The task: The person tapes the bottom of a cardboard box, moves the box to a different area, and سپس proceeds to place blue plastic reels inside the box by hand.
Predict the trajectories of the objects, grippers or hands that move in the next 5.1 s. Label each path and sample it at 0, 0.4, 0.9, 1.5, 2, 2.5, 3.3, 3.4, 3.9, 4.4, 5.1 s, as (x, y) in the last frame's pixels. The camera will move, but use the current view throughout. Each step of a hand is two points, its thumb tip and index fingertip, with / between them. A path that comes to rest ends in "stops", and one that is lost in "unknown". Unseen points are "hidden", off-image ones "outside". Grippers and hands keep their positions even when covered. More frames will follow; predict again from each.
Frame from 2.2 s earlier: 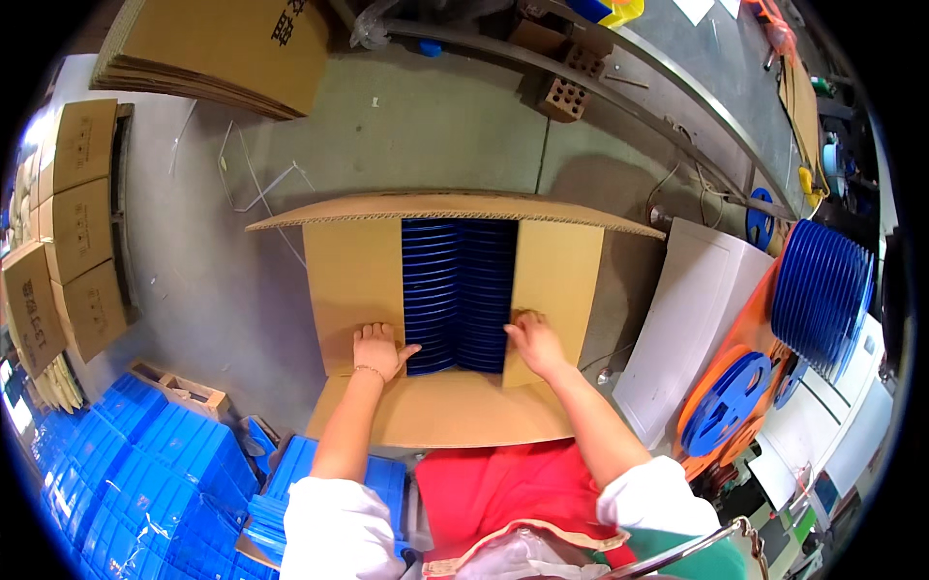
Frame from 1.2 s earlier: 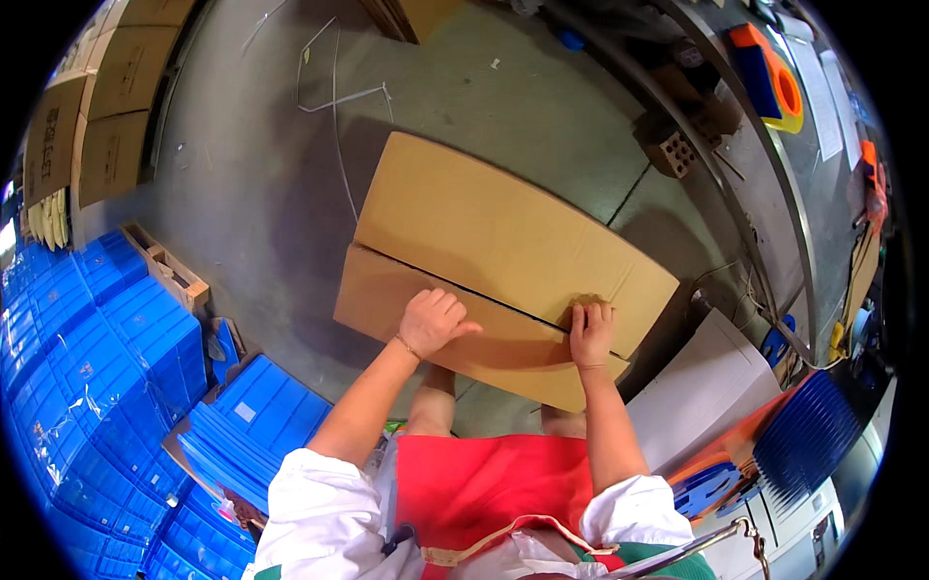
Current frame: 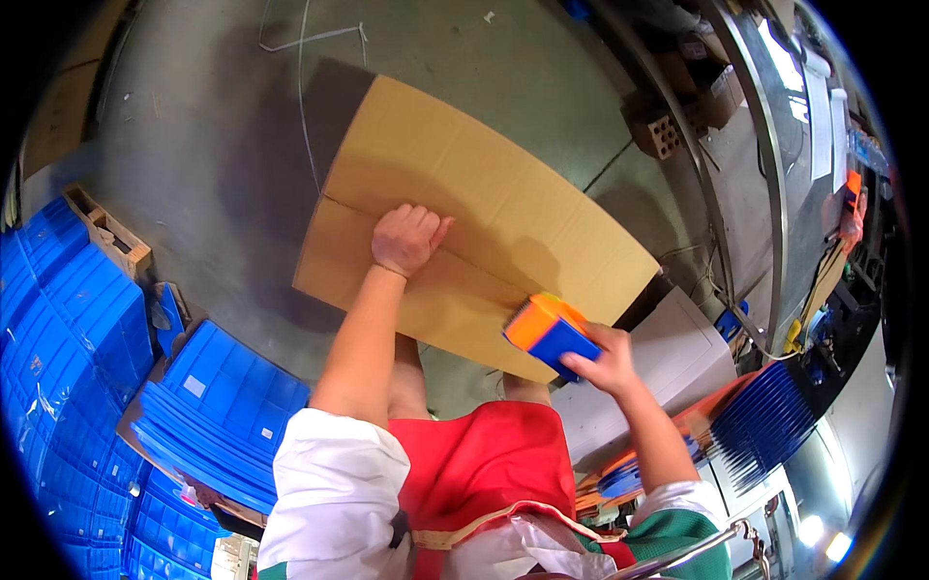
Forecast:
cardboard box filled with reels: (464, 239) (461, 233) (461, 233) (476, 222) (485, 246) (478, 247) (477, 244) (479, 245) (480, 257) (510, 263) (368, 302)
orange and blue tape dispenser: (552, 335) (547, 329) (430, 264) (382, 249) (580, 360) (599, 330) (793, 146) stops
left hand: (448, 219)/(428, 231) (506, 274)/(517, 289) (295, 176)/(304, 182) (360, 129)/(359, 119) (335, 135)/(320, 120) (520, 298)/(526, 245) (354, 171)/(321, 154) (318, 161)/(300, 164) (323, 204)/(323, 218) (356, 203)/(376, 227) (158, 398)/(209, 379)
right hand: (561, 356)/(574, 327) (556, 348)/(566, 320) (447, 279)/(476, 269) (399, 271)/(430, 250) (583, 376)/(586, 361) (585, 338)/(591, 338) (734, 204)/(759, 199) (665, 268)/(673, 261) (628, 313)/(604, 311) (654, 319)/(637, 312) (658, 261)/(619, 254)

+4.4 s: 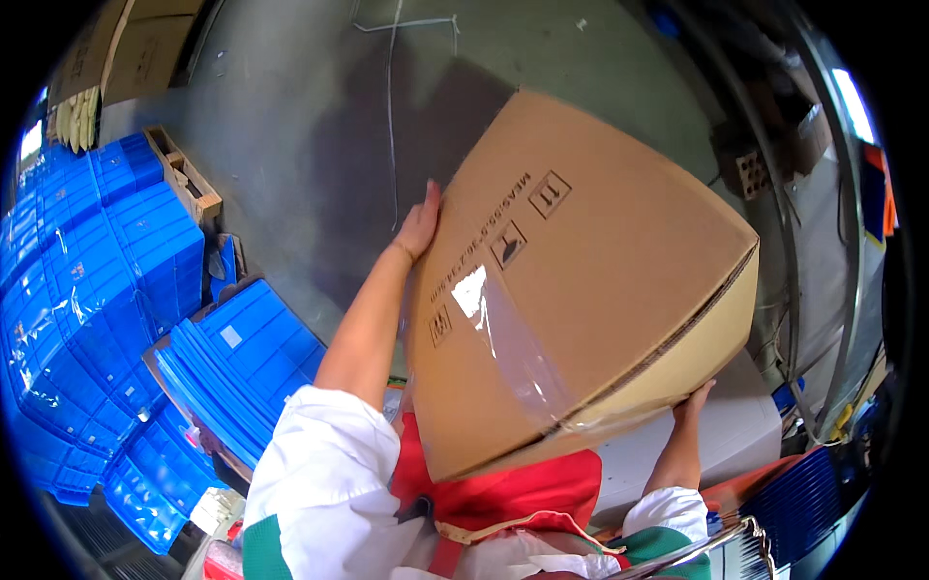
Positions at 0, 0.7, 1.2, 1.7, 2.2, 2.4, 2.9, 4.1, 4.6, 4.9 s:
cardboard box filled with reels: (581, 290) (355, 315) hidden hidden hidden (51, 120) (131, 61) hidden hidden hidden
left hand: (430, 185)/(448, 217) (183, 324)/(240, 323) (53, 253)/(86, 228) (76, 200)/(99, 184) (90, 159)/(108, 143) (97, 145)/(114, 128) (135, 80)/(149, 65) unknown
right hand: (714, 381)/(699, 371) (737, 301)/(697, 290) unknown

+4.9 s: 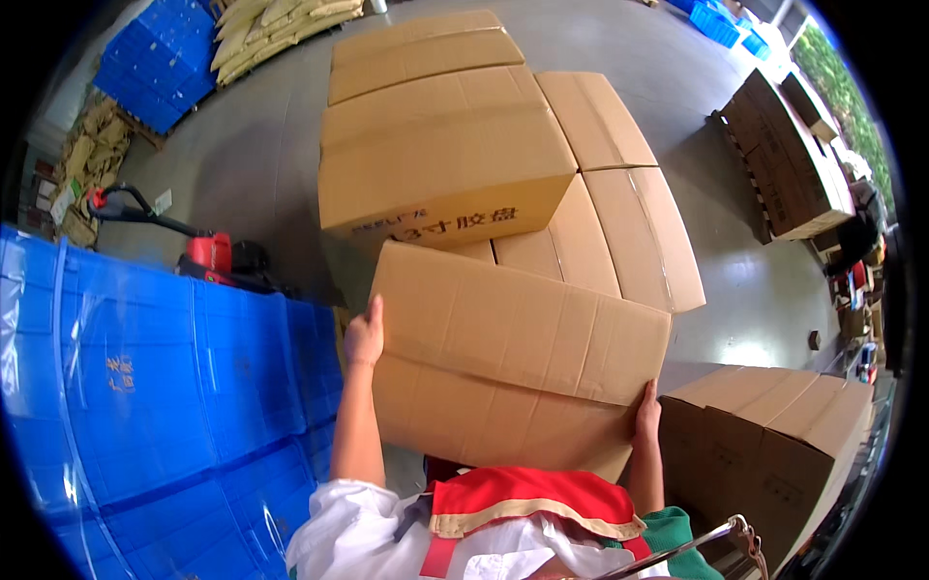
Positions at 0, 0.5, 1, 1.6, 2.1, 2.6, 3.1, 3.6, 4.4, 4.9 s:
cardboard box filled with reels: (515, 362) (475, 311) (503, 288) (511, 270) (514, 272) (502, 272) (506, 268) (503, 261) (510, 269) (508, 277)
left hand: (379, 297)/(376, 322) (331, 283)/(338, 315) (353, 269)/(358, 302) (347, 294)/(354, 304) (377, 384)/(368, 374) (366, 383)/(362, 377) (370, 374)/(364, 372) (366, 357)/(361, 359) (370, 355)/(363, 356) (345, 353)/(353, 333)
right hand: (653, 379)/(640, 390) (621, 251)/(617, 279) (618, 231)/(625, 257) (630, 222)/(642, 241) (659, 201)/(657, 211) (660, 203)/(659, 216) (654, 205)/(651, 214) (661, 210)/(655, 215) (621, 214)/(643, 212) (601, 422)/(611, 417)

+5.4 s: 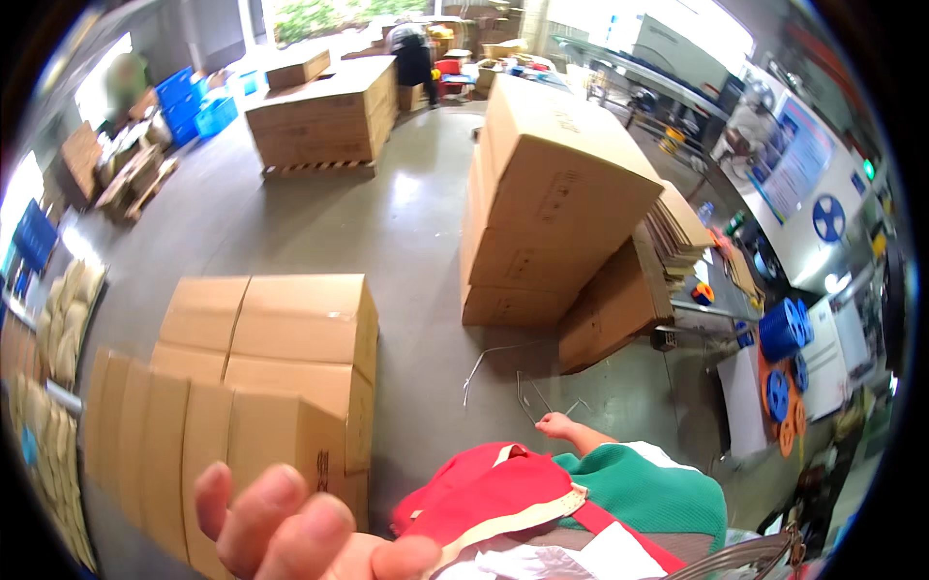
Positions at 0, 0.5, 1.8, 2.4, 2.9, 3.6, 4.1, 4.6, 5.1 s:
open cardboard box: (563, 162) (563, 162) (654, 150) (789, 328) (755, 411) (743, 364) (751, 337) (762, 351) (762, 351)
left hand: (409, 548)/(321, 513) (470, 296)/(467, 294) (550, 228)/(566, 232) (699, 274)/(700, 290) (704, 338)/(694, 338) (702, 357)/(691, 360) (688, 346)/(681, 350) (697, 355)/(693, 360) (713, 377)/(707, 384)
right hand: (533, 429)/(538, 431) (618, 291)/(617, 291) (765, 200)/(760, 213) (797, 418)/(795, 417) (774, 425)/(770, 427) (759, 373)/(758, 371) (753, 335)/(750, 335) (760, 396)/(759, 398) (752, 410)/(755, 411)

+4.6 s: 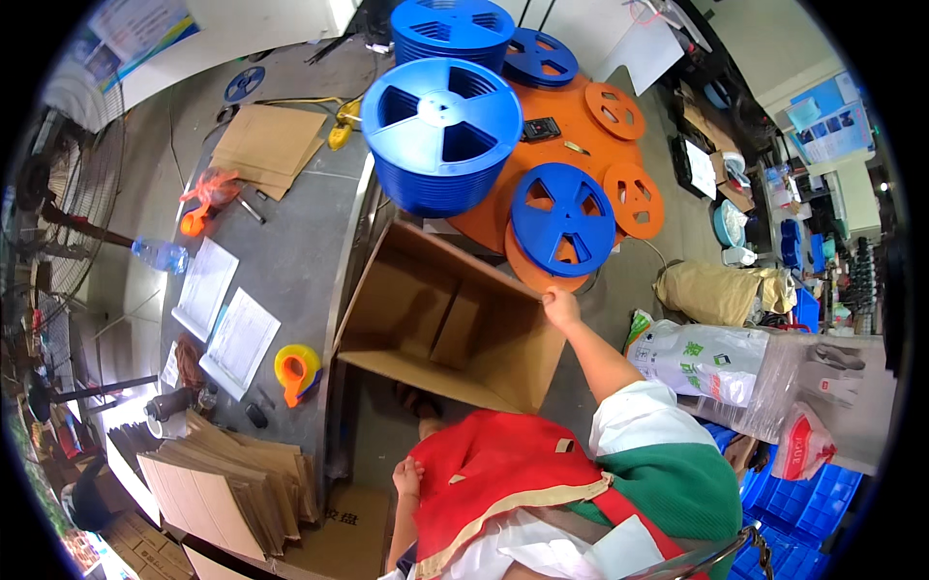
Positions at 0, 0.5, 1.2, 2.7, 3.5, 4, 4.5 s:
open cardboard box: (450, 319) (450, 319) (441, 352) (451, 323) stops
small bunch of blue reels: (562, 219) (562, 224) (516, 309) (472, 317) stops
blue plastic reel: (441, 113) (441, 113) (441, 113) (429, 103) (438, 195) (459, 378) (506, 390)
blue plastic reel: hidden hidden hidden hidden (450, 109) (450, 109) (468, 213)
left hand: (411, 455)/(416, 458) (459, 459)/(464, 464) (428, 407)/(433, 418) (517, 431)/(512, 434) (511, 409)/(502, 404) (492, 509)/(486, 473) (481, 458)/(480, 426)
right hand: (544, 295)/(545, 290) (551, 283)/(555, 267) (599, 318)/(582, 330) (462, 183)/(456, 162) (513, 209)/(509, 190) (458, 199)/(458, 176) (532, 173)/(525, 190)

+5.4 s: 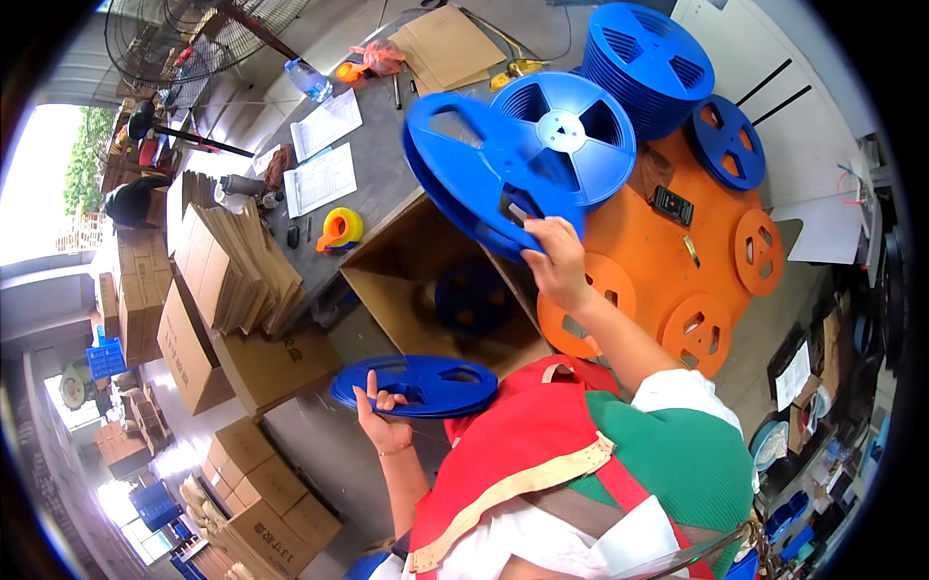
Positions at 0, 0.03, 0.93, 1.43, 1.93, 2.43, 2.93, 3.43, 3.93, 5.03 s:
blue plastic reel: (414, 391) (416, 390) (422, 393) (427, 383) (415, 363) (422, 370) (427, 341) (420, 383) (426, 362) (421, 358)
blue plastic reel: (491, 177) (474, 183) (429, 380) (433, 362) hidden hidden hidden hidden hidden hidden
blue plastic reel: (563, 132) (563, 132) (566, 139) (466, 262) (425, 355) (424, 362) hidden hidden hidden hidden
blue plastic reel: hidden hidden hidden (575, 139) (554, 145) (507, 183) (445, 320) (432, 369) (442, 351) hidden
blue plastic reel: hidden hidden hidden hidden hidden (542, 156) (542, 156) (574, 140) (558, 259) (432, 347)
blue plastic reel: hidden hidden hidden hidden hidden hidden hidden hidden (577, 141) (509, 177)
left hand: (353, 387)/(373, 368) (352, 388)/(372, 368) (358, 384)/(376, 371) (365, 375)/(395, 350) (363, 389)/(392, 366) (378, 381)/(400, 363) (373, 394)/(401, 366) (386, 398)/(392, 390) (376, 382)/(394, 367) (395, 391)/(396, 367)
right hand: (531, 235)/(535, 223) (538, 244)/(538, 231) (536, 205)/(548, 190) (574, 265)/(562, 276) (541, 193)/(553, 174) (603, 224)/(582, 227) (556, 279)/(535, 298) (540, 205)/(553, 188) (599, 266)/(586, 273) (574, 232)/(573, 227)

